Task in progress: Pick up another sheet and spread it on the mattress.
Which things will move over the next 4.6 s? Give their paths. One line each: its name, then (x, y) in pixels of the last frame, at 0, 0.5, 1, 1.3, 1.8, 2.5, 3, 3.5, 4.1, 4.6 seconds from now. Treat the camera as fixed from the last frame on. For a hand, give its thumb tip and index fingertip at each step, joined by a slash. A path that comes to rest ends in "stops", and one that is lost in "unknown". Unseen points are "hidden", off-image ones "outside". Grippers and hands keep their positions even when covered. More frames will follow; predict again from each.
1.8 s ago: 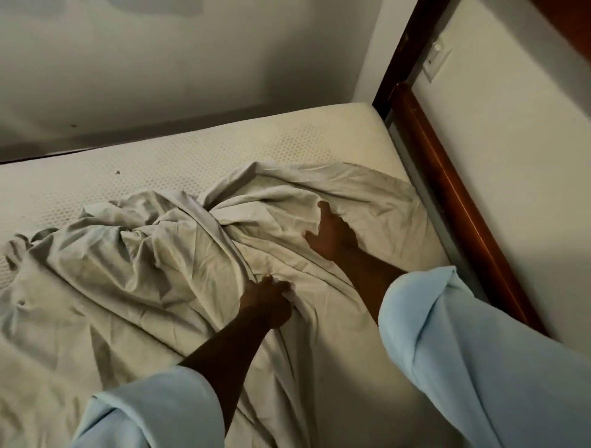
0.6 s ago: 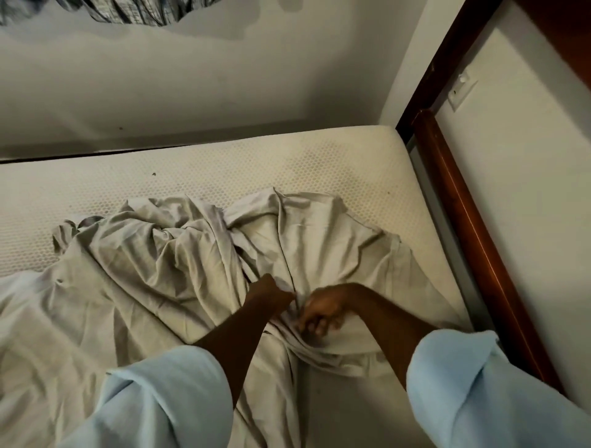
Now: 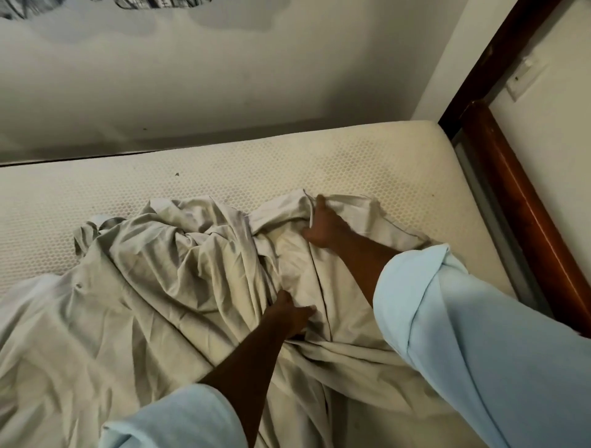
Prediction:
light grey bed sheet: (226, 319) (237, 325) (245, 315) (244, 316) (248, 330) (314, 306) (317, 259) (302, 292) (302, 292) (316, 286)
left hand: (315, 308)/(288, 297) (280, 263)/(295, 301) (303, 227)/(307, 228) (298, 228)/(311, 223) (277, 245)/(278, 250) (349, 245)/(336, 226) (373, 242)/(353, 224) (376, 304)/(362, 290) (436, 412)/(414, 390) outside/(466, 445)
right hand: (302, 227)/(322, 195) (333, 263)/(337, 251) (346, 312)/(345, 305) (348, 176)/(351, 210) (335, 158)/(334, 174) (515, 67)/(481, 82) (499, 24)/(521, 27) (453, 297)/(457, 292) (522, 415)/(553, 408) outside

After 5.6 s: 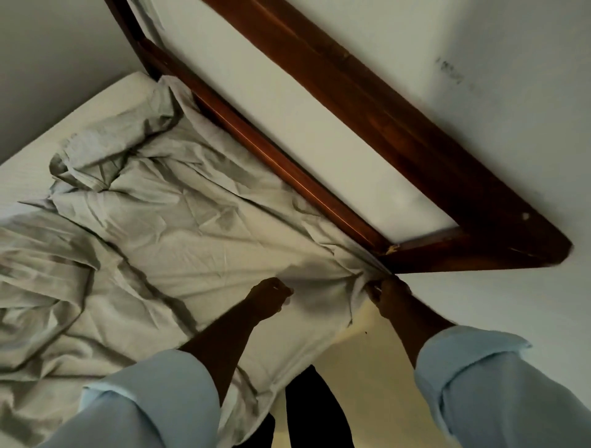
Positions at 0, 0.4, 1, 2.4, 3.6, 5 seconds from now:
light grey bed sheet: (166, 259) (158, 277) (158, 277) (119, 280) (30, 379) outside
left hand: (291, 291)/(286, 296) (271, 292)/(266, 299) (168, 317)/(167, 323) outside unknown
right hand: (382, 278)/(382, 278) (325, 280)/(336, 285) (222, 302)/(231, 303) outside outside unknown

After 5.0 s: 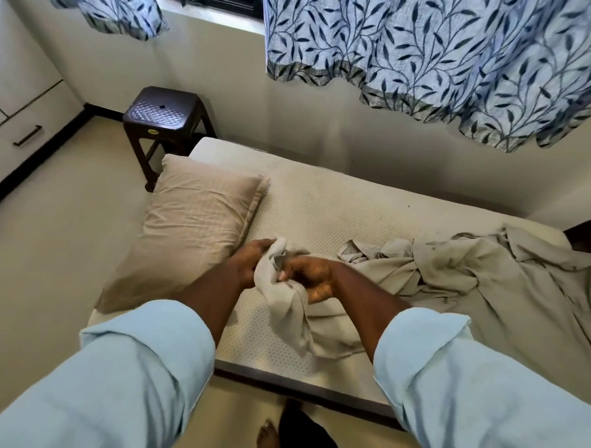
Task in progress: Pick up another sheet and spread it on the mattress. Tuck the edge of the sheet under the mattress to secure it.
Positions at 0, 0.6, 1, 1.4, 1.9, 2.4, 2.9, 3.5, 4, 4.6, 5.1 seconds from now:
light grey bed sheet: (443, 296) (424, 271) (417, 282) (407, 268) (284, 262) (270, 269) (232, 262) (323, 276) stops
left hand: (278, 240)/(289, 253) (285, 244)/(294, 254) (269, 241)/(285, 233) (230, 252)/(237, 251) (180, 231)/(184, 238) (137, 276)/(132, 268) (50, 251)/(51, 254) (93, 248)/(77, 242) (102, 213)/(93, 204) (85, 240)/(88, 224) (23, 187)/(22, 184)
right hand: (275, 285)/(270, 287) (326, 216)/(337, 234) (318, 274)/(324, 276) (306, 224)/(311, 224) (176, 107)/(189, 85) (180, 137)/(190, 128) (112, 97)/(122, 97) (157, 196)/(168, 187) (179, 218)/(191, 207) (158, 275)/(179, 260) (73, 237)/(102, 231)

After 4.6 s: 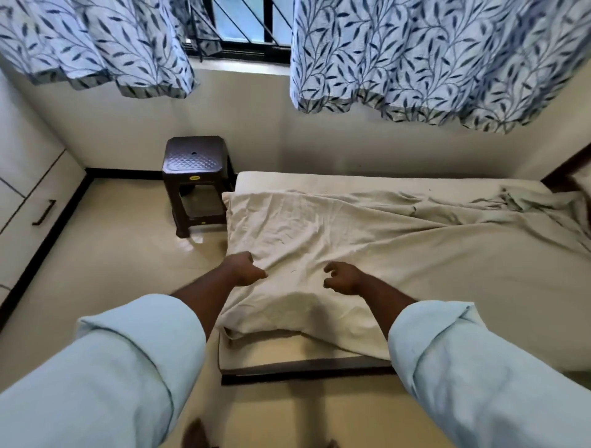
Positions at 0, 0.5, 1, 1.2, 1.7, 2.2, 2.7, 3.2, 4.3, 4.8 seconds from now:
light grey bed sheet: (406, 263) (406, 263) (406, 263) (406, 263) (406, 263) (406, 263) (356, 247) (356, 219) (277, 83) (277, 83)
tan pillow: hidden hidden hidden hidden hidden hidden (253, 253) (264, 263) (291, 274) (284, 264)
left hand: (268, 273)/(250, 262) (185, 245)/(173, 244) (215, 192)/(211, 193) (233, 179)/(231, 181) (236, 186)/(246, 187) (248, 202)/(254, 201) (259, 186)/(257, 190) (254, 176)/(262, 186) (280, 158)/(272, 179) (275, 153)/(267, 162)
right hand: (325, 287)/(326, 273) (234, 278)/(245, 269) (246, 234)/(256, 232) (252, 221)/(261, 222) (250, 225)/(258, 229) (224, 230)/(246, 239) (258, 252)/(254, 256) (298, 244)/(307, 248) (277, 265)/(274, 278) (274, 243)/(268, 260)

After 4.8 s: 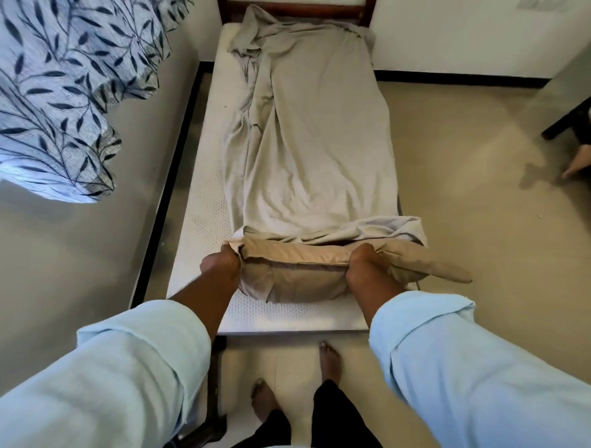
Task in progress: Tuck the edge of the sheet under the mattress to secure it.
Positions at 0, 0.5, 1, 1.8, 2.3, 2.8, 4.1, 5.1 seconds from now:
light grey bed sheet: (314, 125) (314, 125) (314, 125) (314, 125) (363, 195) (367, 209) (359, 260) (328, 230)
tan pillow: (319, 263) (325, 251) (319, 133) (313, 174) stops
left hand: (228, 238)/(226, 257) (246, 223)/(248, 239) (231, 119)/(236, 119) (308, 241)/(300, 245) (303, 256)/(298, 241) (323, 284)/(316, 286) (343, 382)/(341, 375) (277, 316)/(271, 312)
right hand: (366, 247)/(372, 259) (379, 217)/(382, 223) (376, 109)/(372, 111) (363, 243)/(369, 242) (364, 262)/(374, 232) (396, 273)/(393, 272) (424, 362)/(423, 355) (314, 310)/(313, 307)

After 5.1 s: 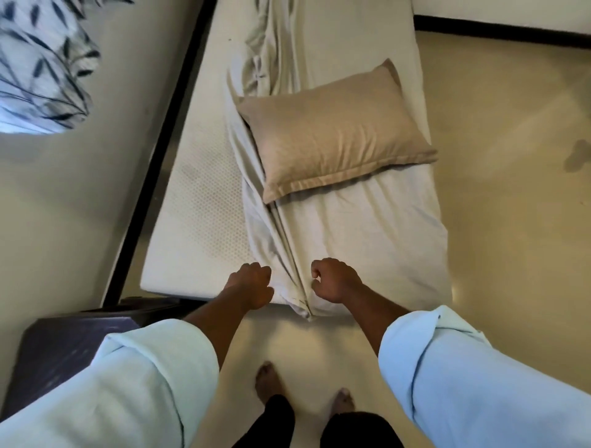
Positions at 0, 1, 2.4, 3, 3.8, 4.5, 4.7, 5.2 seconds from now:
light grey bed sheet: (342, 194) (342, 194) (332, 200) (328, 197) (320, 193) (277, 202) (239, 180) (227, 179)
left hand: (272, 286)/(265, 281) (255, 208)/(249, 221) (240, 219)/(246, 215) (243, 205)/(253, 212) (204, 212)/(220, 211) (138, 212)/(130, 207) (114, 230)/(104, 225) (102, 271)/(101, 267)
right hand: (317, 284)/(316, 280) (277, 218)/(268, 210) (249, 229)/(262, 224) (256, 224)/(248, 224) (226, 228)/(226, 236) (201, 245)/(205, 248) (191, 249)/(195, 244) (179, 289)/(168, 269)

